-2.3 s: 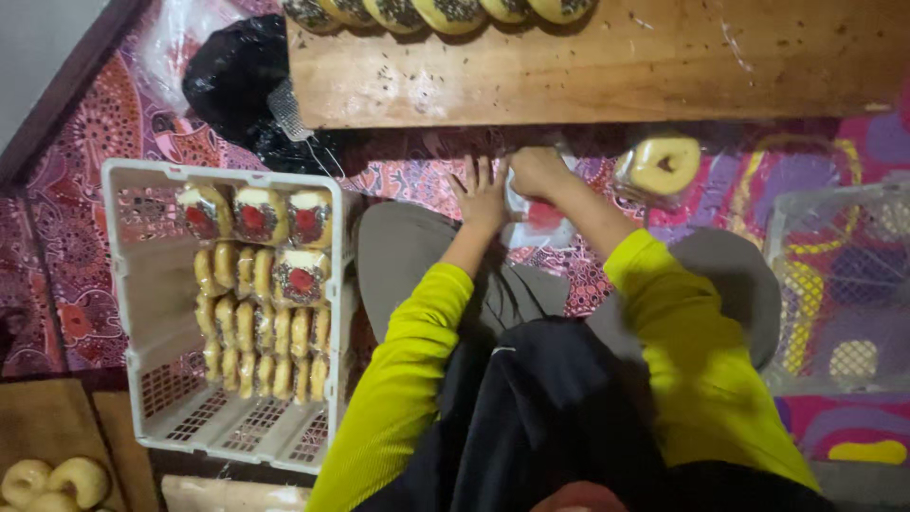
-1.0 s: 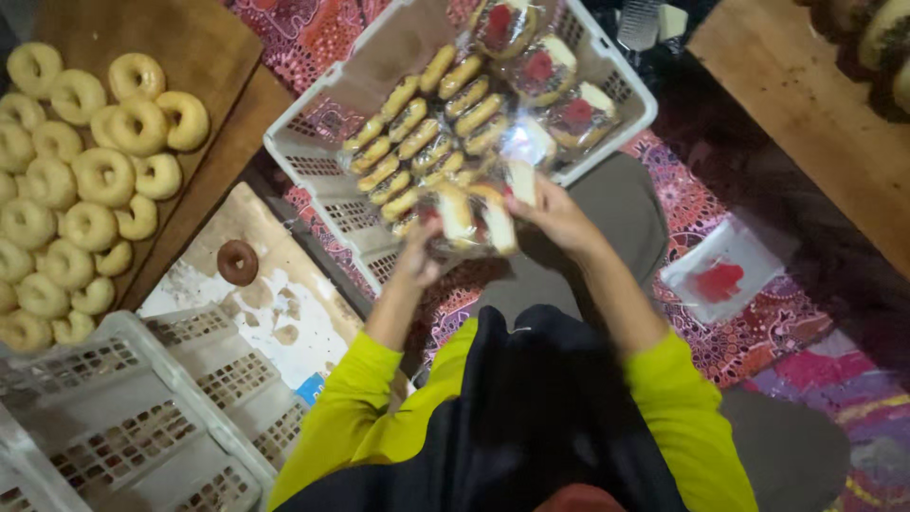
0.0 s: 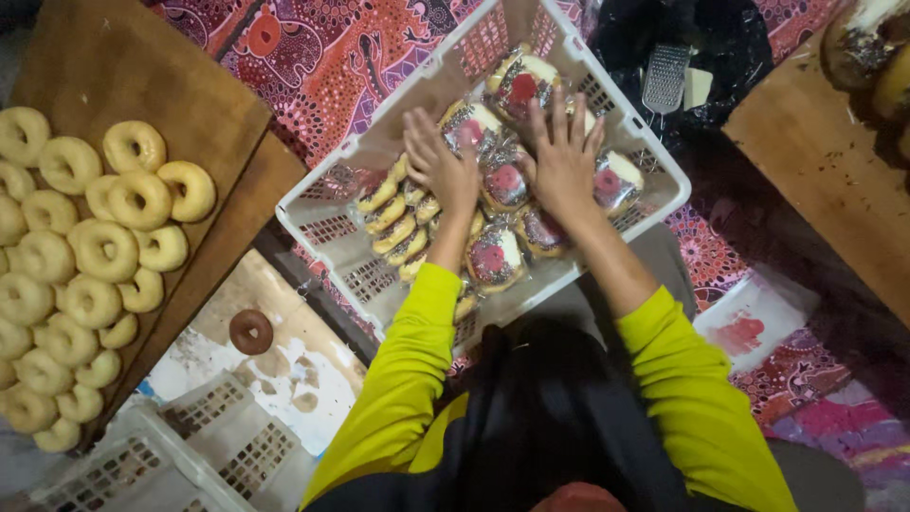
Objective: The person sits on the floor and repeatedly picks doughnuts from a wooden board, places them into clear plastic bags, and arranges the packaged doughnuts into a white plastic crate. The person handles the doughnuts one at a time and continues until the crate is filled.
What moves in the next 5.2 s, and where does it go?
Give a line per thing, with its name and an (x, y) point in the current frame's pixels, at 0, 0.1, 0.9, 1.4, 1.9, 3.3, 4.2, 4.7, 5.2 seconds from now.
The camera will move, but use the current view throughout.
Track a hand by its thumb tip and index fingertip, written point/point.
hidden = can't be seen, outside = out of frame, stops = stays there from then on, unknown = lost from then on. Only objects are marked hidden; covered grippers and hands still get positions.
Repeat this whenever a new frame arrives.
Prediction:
bunch of three bagged doughnuts: (505, 182) (507, 179) (508, 157) stops
clear plastic bag with red logo: hidden hidden hidden hidden hidden (746, 246) (881, 325) (883, 352) (865, 470)
left hand: (473, 130)/(426, 109) (488, 130)/(452, 99) (624, 331)/(634, 271) (752, 315)/(729, 260) (759, 311)/(756, 267) (736, 223)/(749, 232) (868, 302)/(884, 310) (893, 361)/(889, 355) (872, 440)/(872, 446)
right hand: (517, 160)/(536, 111) (509, 145)/(538, 94) (631, 336)/(650, 308) (774, 349)/(802, 346) (744, 361)/(798, 349) outside outside outside outside

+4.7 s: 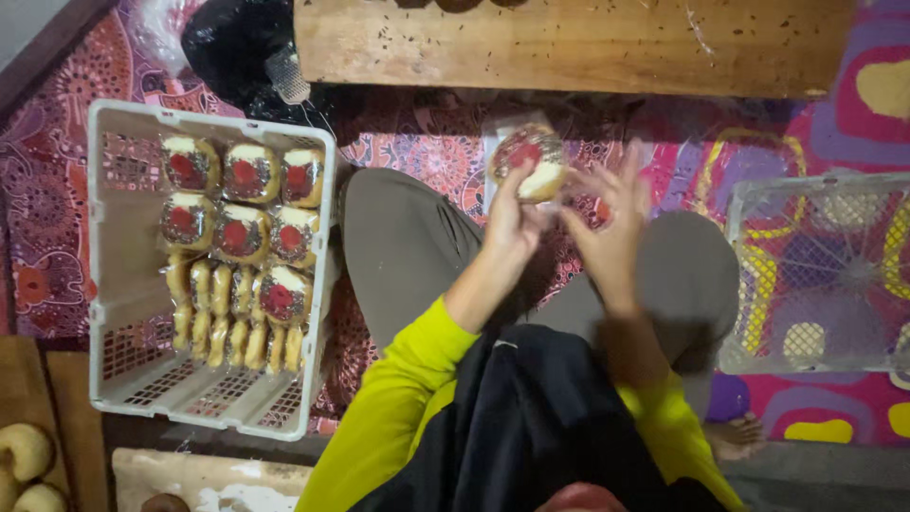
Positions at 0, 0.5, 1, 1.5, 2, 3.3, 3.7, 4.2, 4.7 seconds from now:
sprinkle and cheese doughnut: (529, 164) (554, 265) (522, 288) (398, 234) (590, 174) (602, 166) stops
sprinkle and cheese doughnut: hidden hidden hidden hidden hidden (568, 0) (591, 69) (546, 166) (558, 210)
clear plastic bag with red logo: (526, 156) (552, 262) (523, 290) (404, 235) (590, 174) hidden hidden hidden (615, 168)
clear plastic bag with red logo: hidden hidden hidden hidden (526, 181) (405, 150) (455, 152) (523, 145) (555, 206)
left hand: (529, 159)/(540, 152) (542, 235)/(558, 236) (501, 239)/(533, 221) (382, 262)/(381, 261) (501, 209)/(488, 179) (373, 148)/(394, 138) (425, 151)/(446, 144) (512, 146)/(516, 138) (545, 210)/(534, 173)
right hand: (555, 203)/(634, 143) (571, 243)/(571, 229) (531, 283)/(524, 258) (441, 234)/(442, 234) (587, 186)/(608, 172) (544, 43)/outside (553, 108)/(662, 59) (536, 200)/(646, 121) (582, 189)/(580, 183)

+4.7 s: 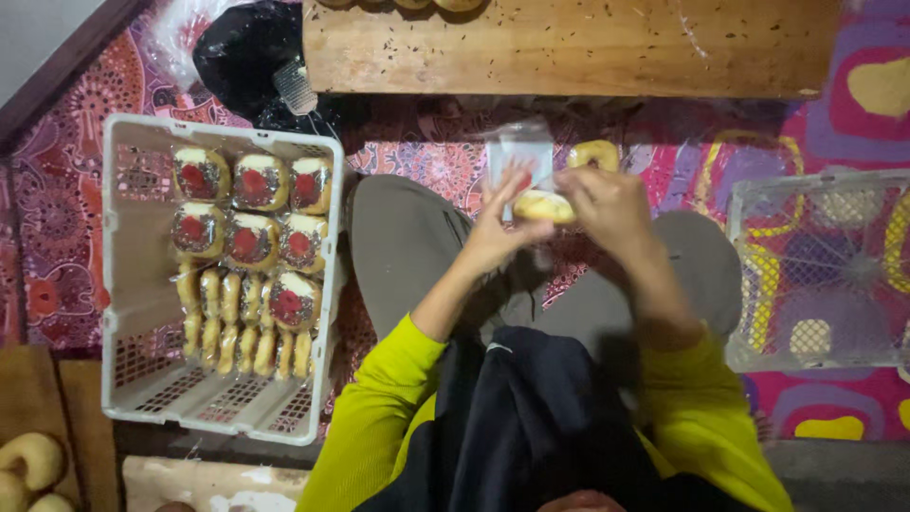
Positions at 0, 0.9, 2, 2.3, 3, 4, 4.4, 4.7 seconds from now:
sprinkle and cheese doughnut: (545, 208) (523, 283) (613, 161) stops
sprinkle and cheese doughnut: (461, 4) (461, 4) (461, 4) (461, 4) (461, 4) (522, 161) (578, 249) (573, 267)
clear plastic bag with red logo: (542, 203) (523, 291) (615, 157) stops
clear plastic bag with red logo: hidden (521, 172) (521, 172) (511, 172) (360, 122) (522, 153) (588, 240) (589, 255)
left hand: (532, 207)/(521, 172) (495, 238)/(511, 228) (508, 220)/(490, 165) (498, 174)/(460, 141) (368, 162)/(397, 150) (525, 163)/(538, 159) (561, 212)/(571, 208) (558, 282)/(575, 271)
right hand: (566, 185)/(564, 180) (547, 246)/(533, 239) (504, 183)/(506, 177) (503, 192)/(509, 188) (533, 108)/(588, 14) (561, 204)/(628, 129) (598, 216)/(587, 188) (610, 261)/(614, 237)

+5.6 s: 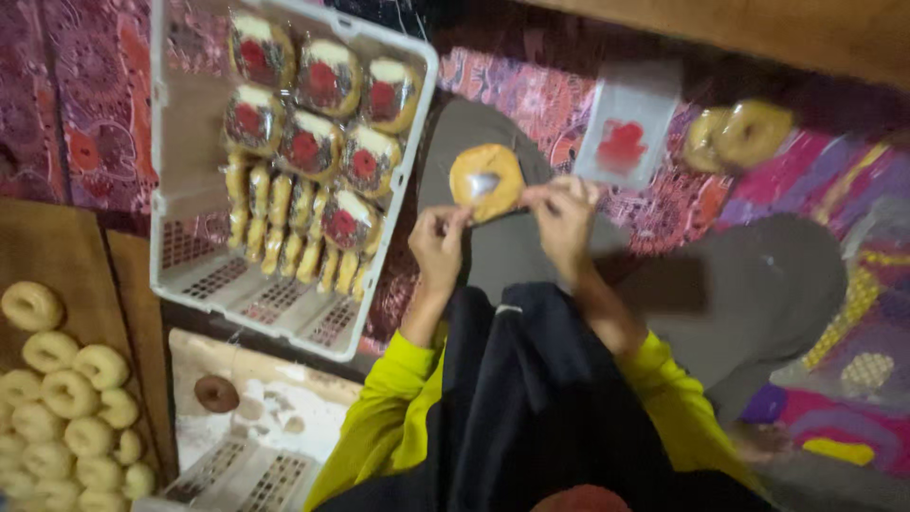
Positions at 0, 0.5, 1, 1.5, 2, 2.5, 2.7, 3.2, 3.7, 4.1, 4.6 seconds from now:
sprinkle and cheese doughnut: (708, 141) (708, 141) (672, 195) (358, 265) (297, 236) (299, 242) (297, 248) (298, 223) stops
sprinkle and cheese doughnut: (752, 132) (752, 132) (709, 176) (325, 315) (268, 274) (261, 305) (256, 302) (273, 274) stops
sprinkle and cheese doughnut: (486, 182) (741, 128) (743, 167) (328, 329) (336, 296) stops
clear plastic bag with red logo: (486, 185) (734, 129) (738, 167) (331, 328) hidden hidden hidden hidden hidden hidden hidden
left hand: (463, 212)/(459, 213) (598, 175)/(589, 143) (643, 223)/(623, 130) (312, 330)/(320, 306) (274, 270)/(288, 259) (335, 281)/(288, 282) (323, 279)/(284, 275) (267, 234)/(254, 226) (233, 158)/(223, 154) (565, 135)/(551, 68) (576, 164)/(580, 92)
right hand: (528, 198)/(529, 197) (727, 137)/(755, 124) (719, 176)/(690, 153) (364, 277)/(362, 250) (310, 243)/(316, 225) (310, 270)/(281, 231) (312, 272)/(285, 238) (511, 238)/(508, 219) (604, 269)/(595, 247) (680, 167)/(685, 146) (578, 132)/(591, 127)

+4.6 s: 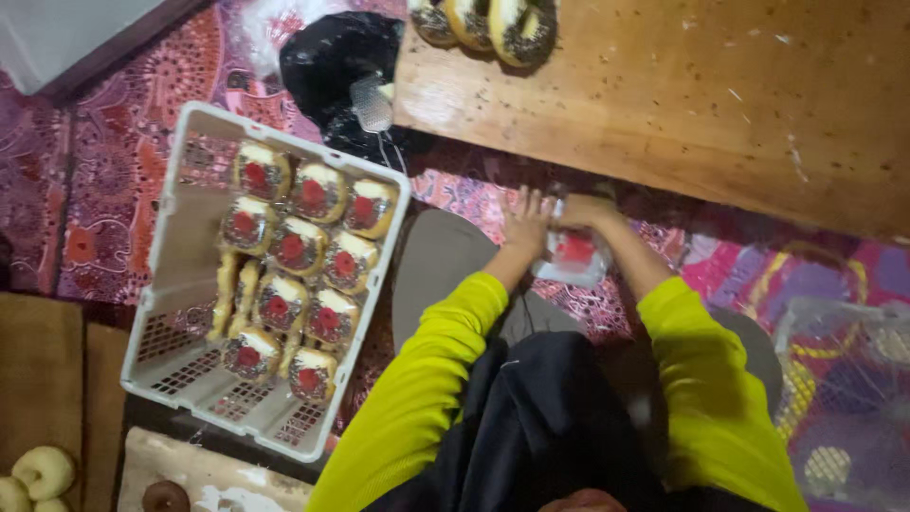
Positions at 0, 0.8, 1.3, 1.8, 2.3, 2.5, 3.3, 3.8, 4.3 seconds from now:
sprinkle and cheese doughnut: (522, 28) (582, 125) (578, 188) (584, 226) (611, 319) (617, 350) (474, 266) (565, 257) (660, 250)
clear plastic bag with red logo: (573, 245) (467, 206) (482, 183) (579, 230) (617, 327) (623, 360) (470, 275) (565, 257) (660, 251)
clear plastic bag with red logo: hidden (670, 103) (670, 103) (670, 103) (670, 103) (670, 103) (670, 103) (670, 103) (692, 61)
left hand: (551, 254)/(550, 193) (444, 199)/(468, 199) (450, 184)/(480, 165) (567, 216)/(574, 211) (593, 270)/(607, 259) (608, 325)/(622, 322) (448, 298)/(446, 290) (515, 273)/(505, 248) (650, 94)/(645, 80)
right hand: (551, 226)/(562, 221) (564, 168)/(612, 78) (558, 220)/(674, 161) (580, 270)/(693, 212) (653, 283)/(648, 260) (646, 337)/(648, 319) (515, 280)/(510, 277) (583, 259)/(599, 241) (682, 230)/(706, 224)

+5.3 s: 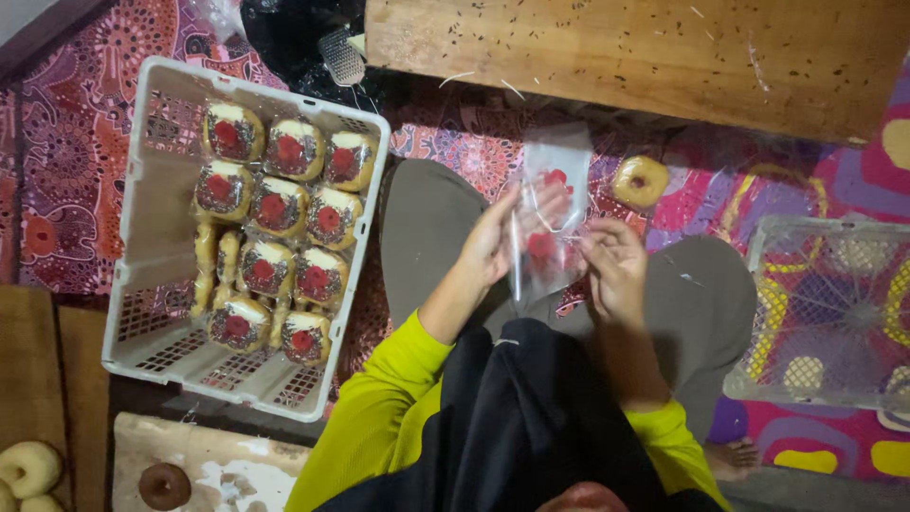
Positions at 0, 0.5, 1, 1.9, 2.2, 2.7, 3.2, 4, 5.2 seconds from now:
sprinkle and cheese doughnut: outside outside outside outside outside (550, 155) (632, 231) (618, 229) (573, 301)
clear plastic bag with red logo: (543, 239) (526, 237) (474, 245) (364, 150) (416, 105) (514, 132) (582, 173) (592, 216) (564, 299)
left hand: (518, 186)/(541, 169) (520, 186)/(541, 182) (485, 170)/(490, 166) (344, 145)/(364, 134) (387, 112)/(410, 101) (513, 141)/(511, 123) (569, 166)/(575, 155) (577, 203)/(577, 177) (531, 268)/(589, 253)
right hand: (588, 239)/(596, 221) (540, 242)/(539, 219) (534, 198)/(505, 210) (508, 60)/outside (499, 31)/outside (559, 202)/(679, 130) (591, 238)/(723, 183) (611, 212)/(619, 192) (564, 318)/(555, 284)

